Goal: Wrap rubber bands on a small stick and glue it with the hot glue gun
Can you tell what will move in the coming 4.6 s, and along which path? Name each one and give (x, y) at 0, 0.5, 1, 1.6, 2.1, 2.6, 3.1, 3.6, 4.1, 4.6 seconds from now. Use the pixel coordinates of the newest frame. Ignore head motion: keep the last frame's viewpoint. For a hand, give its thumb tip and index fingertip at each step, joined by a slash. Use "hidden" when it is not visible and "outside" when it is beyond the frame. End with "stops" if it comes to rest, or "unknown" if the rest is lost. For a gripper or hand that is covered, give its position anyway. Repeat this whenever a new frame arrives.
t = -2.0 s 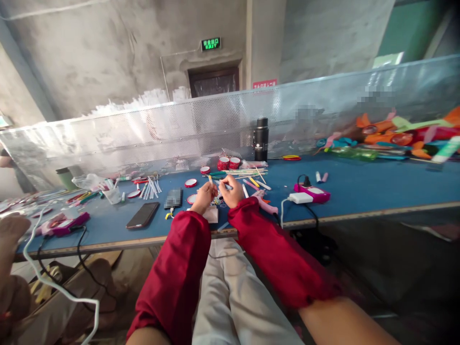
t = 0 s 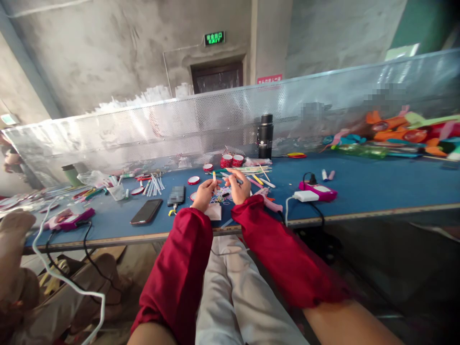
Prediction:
right hand: (230, 176)/(227, 173) (223, 180)/(223, 180) (222, 180)/(224, 183) stops

